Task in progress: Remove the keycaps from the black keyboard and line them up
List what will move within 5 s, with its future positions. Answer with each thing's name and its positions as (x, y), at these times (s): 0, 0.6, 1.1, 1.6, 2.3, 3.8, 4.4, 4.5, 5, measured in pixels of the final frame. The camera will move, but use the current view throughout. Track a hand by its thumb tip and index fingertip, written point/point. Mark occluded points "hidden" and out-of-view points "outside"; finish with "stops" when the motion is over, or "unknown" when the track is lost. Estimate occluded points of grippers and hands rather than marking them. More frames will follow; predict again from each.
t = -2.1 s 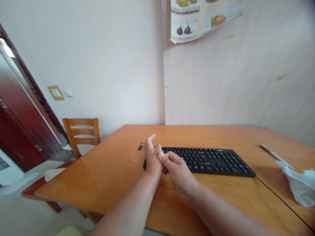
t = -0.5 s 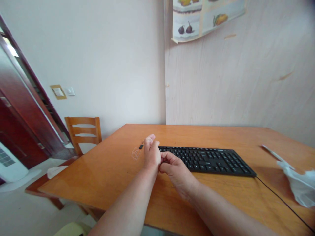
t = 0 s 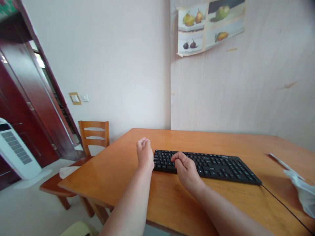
left hand: (148, 140)/(146, 137) (141, 158)/(142, 156) (141, 150)/(141, 156) (171, 144)/(170, 152) (175, 151)/(178, 152) (177, 153)/(178, 158) (179, 155)/(180, 151) (179, 155)/(181, 151) (178, 153)/(180, 159)
right hand: (177, 161)/(172, 162) (172, 164)/(167, 163) (172, 163)/(167, 162) (171, 156)/(167, 153) (179, 147)/(180, 159) (178, 149)/(176, 160) (181, 150)/(183, 159) (180, 149)/(183, 160) (180, 149)/(180, 163)

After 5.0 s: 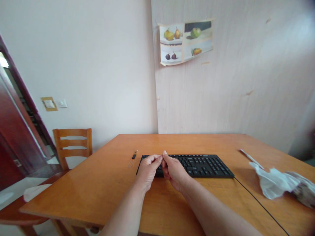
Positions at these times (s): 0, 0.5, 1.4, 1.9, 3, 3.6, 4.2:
wire keycap puller with black handle: (134, 157) (134, 157) (134, 157) (134, 157) hidden (135, 157) (143, 149)
left hand: (162, 156)/(165, 162) (155, 153)/(157, 163) (158, 155)/(162, 156) (153, 151)/(157, 156) (136, 150)/(132, 149) (134, 158)/(133, 159) (143, 151)/(141, 147)
right hand: (165, 152)/(165, 166) (163, 153)/(162, 162) (160, 160)/(156, 156) (162, 156)/(163, 163) (156, 172)/(155, 183) (158, 160)/(158, 169) (162, 160)/(160, 155)

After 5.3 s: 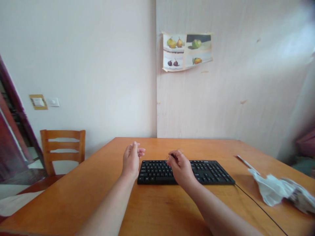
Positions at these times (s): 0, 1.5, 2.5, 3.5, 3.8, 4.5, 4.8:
wire keycap puller with black handle: (173, 156) (146, 151) (147, 153) (149, 153) (146, 154) stops
left hand: (135, 143)/(139, 146) (136, 148)/(142, 154) (138, 149)/(143, 155) stops
right hand: (170, 156)/(168, 155) (143, 152)/(145, 158) (143, 153)/(145, 158) (146, 154)/(148, 159) (143, 156)/(146, 160) stops

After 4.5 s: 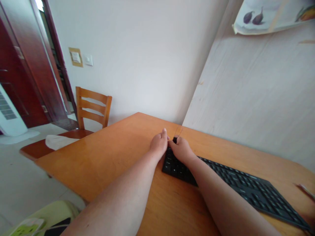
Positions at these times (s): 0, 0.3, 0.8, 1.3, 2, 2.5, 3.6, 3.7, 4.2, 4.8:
wire keycap puller with black handle: (175, 140) (174, 141) (178, 140) (177, 140) (178, 140) (174, 141) (181, 139) (182, 139) (185, 138) (177, 144)
left hand: (165, 129)/(169, 140) (165, 129)/(169, 140) (165, 129)/(170, 140) (166, 130)/(169, 140) (166, 130)/(170, 140) (166, 129)/(169, 140) (166, 130)/(169, 140) (166, 130)/(169, 140) (168, 132)/(170, 140) (170, 143)/(170, 145)
right hand: (169, 141)/(172, 145) (169, 141)/(171, 145) (172, 141)/(173, 146) (171, 140)/(173, 146) (173, 141)/(174, 146) (169, 142)/(170, 145) (176, 141)/(176, 144) (176, 140)/(176, 144) (178, 136)/(179, 140) (173, 146)/(171, 145)

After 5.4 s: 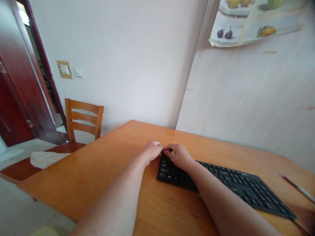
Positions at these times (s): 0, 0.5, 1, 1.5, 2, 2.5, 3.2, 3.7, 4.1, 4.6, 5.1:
wire keycap puller with black handle: (170, 150) (173, 147) (179, 134) (172, 132) (166, 134) (165, 136) (170, 132) (186, 130) (183, 136) (181, 140) (179, 142)
black keycap: hidden hidden (173, 133) (169, 133) (163, 135) stops
left hand: (163, 149)/(164, 152) (166, 146)/(166, 151) (159, 141)/(159, 147) (158, 141)/(159, 148) (158, 142)/(159, 148) (158, 142)/(159, 148) (159, 142)/(159, 148) (159, 142)/(160, 149) (161, 143)/(160, 150) (162, 147)/(161, 151) (162, 149)/(162, 153)
right hand: (166, 152)/(165, 152) (168, 147)/(165, 148) (174, 135)/(173, 136) (170, 135)/(169, 135) (164, 136)/(163, 136) (164, 138)/(163, 138) (165, 134)/(167, 137) (181, 129)/(180, 131) (177, 136)/(177, 142) (176, 142)/(177, 145) (175, 145)/(176, 148)

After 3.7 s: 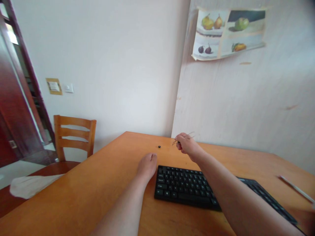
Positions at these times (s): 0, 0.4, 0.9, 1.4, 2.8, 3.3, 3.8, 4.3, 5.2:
wire keycap puller with black handle: (180, 140) (178, 147) (177, 151) (175, 153) (173, 156) (173, 157) (172, 158) (175, 156) (168, 160)
left hand: (155, 154)/(156, 161) (157, 155)/(157, 162) (159, 159)/(158, 164) (159, 161)/(159, 166) stops
right hand: (176, 139)/(175, 141) (172, 147)/(172, 153) (172, 154)/(173, 157) (171, 156)/(172, 160) (170, 159)/(171, 164) (170, 161)/(170, 163) (169, 161)/(169, 164) (171, 160)/(170, 163) (166, 163)/(168, 165)

